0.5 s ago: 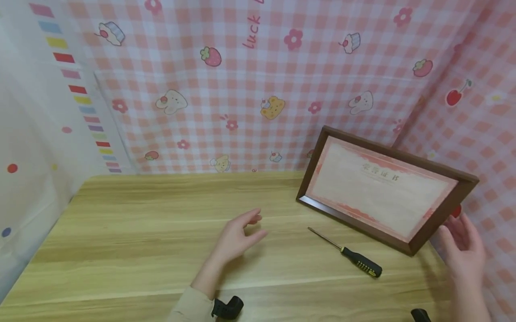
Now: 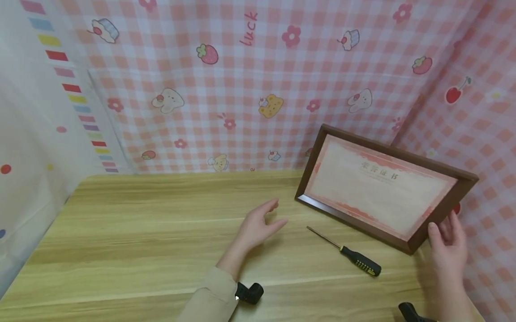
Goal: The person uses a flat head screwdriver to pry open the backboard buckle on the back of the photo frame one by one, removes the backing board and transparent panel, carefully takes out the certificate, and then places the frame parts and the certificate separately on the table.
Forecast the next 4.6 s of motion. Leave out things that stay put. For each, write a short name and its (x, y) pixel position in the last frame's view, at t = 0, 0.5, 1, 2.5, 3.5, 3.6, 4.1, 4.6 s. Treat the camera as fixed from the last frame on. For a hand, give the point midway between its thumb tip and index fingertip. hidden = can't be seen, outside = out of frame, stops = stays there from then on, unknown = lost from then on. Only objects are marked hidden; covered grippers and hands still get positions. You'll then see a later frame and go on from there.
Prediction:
brown wooden photo frame: (379, 189) (373, 185) (362, 184) (335, 187) (277, 201) (270, 208) (248, 222) (243, 235)
left hand: (280, 206) (287, 201) (283, 194) (261, 185) (200, 207) (192, 212) (172, 230) (167, 240)
right hand: (429, 214) (417, 209) (406, 204) (386, 195) (337, 203) (330, 209) (311, 221) (312, 232)

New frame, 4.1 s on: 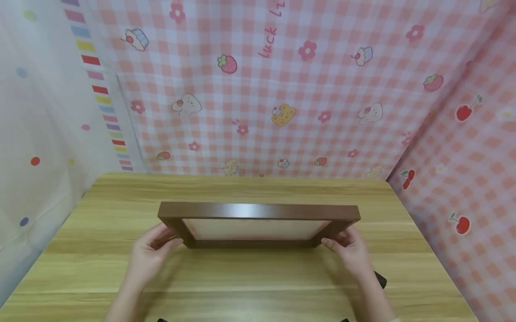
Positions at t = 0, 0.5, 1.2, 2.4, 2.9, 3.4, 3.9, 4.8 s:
brown wooden photo frame: (257, 224) (252, 237) (249, 241) (252, 248) (253, 250) stops
left hand: (184, 228) (179, 238) (180, 233) (192, 240) (193, 242) (194, 245) (200, 239) (247, 274)
right hand: (319, 228) (320, 239) (315, 237) (309, 243) (311, 242) (312, 245) (315, 239) (288, 239)

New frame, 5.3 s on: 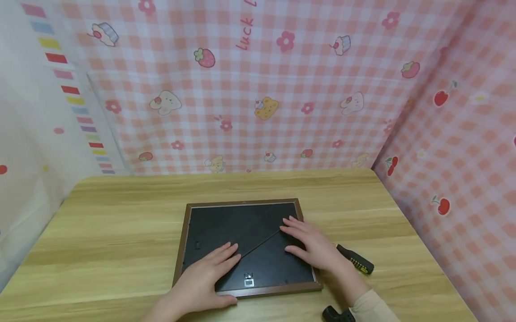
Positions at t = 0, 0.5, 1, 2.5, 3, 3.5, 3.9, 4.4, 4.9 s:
black and yellow screwdriver: (343, 250) (343, 250) (342, 249) (342, 248) (342, 246) (344, 243) (347, 239) (328, 233) (298, 240)
left hand: (241, 271) (241, 271) (244, 268) (266, 250) (263, 252) (237, 251) (200, 244) (188, 253) (192, 253)
right hand: (281, 234) (315, 225) (327, 237) (330, 241) (330, 241) (333, 238) (335, 235) (317, 230) (289, 237)

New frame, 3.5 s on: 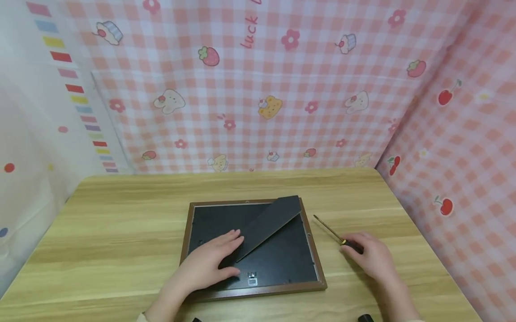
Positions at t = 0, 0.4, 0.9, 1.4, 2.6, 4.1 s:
brown wooden photo frame: (251, 245) (251, 245) (249, 246) (252, 244) (264, 242) (263, 241)
black and yellow screwdriver: (347, 242) (350, 239) (332, 232) (302, 239) (256, 256) (249, 250)
left hand: (241, 250) (204, 243) (192, 252) (196, 252) (208, 246) (207, 247)
right hand: (336, 238) (338, 234) (321, 229) (293, 237) (250, 253) (252, 247)

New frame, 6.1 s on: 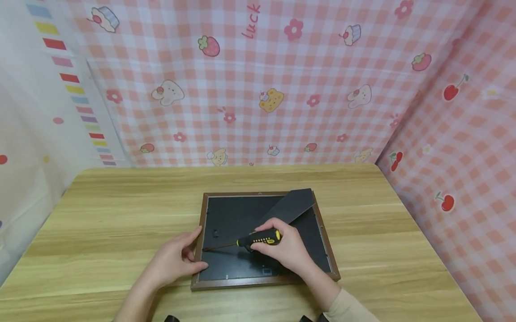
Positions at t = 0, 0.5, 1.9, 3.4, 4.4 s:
black and yellow screwdriver: (244, 241) (237, 234) (227, 229) (220, 215) (200, 217)
right hand: (253, 234) (242, 226) (229, 222) (222, 206) (198, 209)

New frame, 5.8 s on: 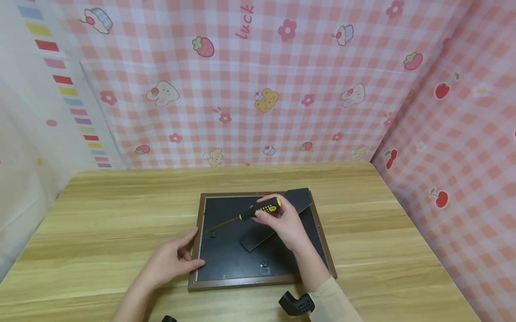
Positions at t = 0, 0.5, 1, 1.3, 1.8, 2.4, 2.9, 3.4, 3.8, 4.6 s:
black and yellow screwdriver: (246, 215) (251, 208) (244, 207) (243, 207) (243, 208) (236, 199) (218, 189) (207, 186) (202, 187) (215, 192)
right hand: (257, 206) (261, 202) (253, 202) (253, 203) (254, 203) (243, 193) (220, 181) (206, 178) (200, 175) (215, 183)

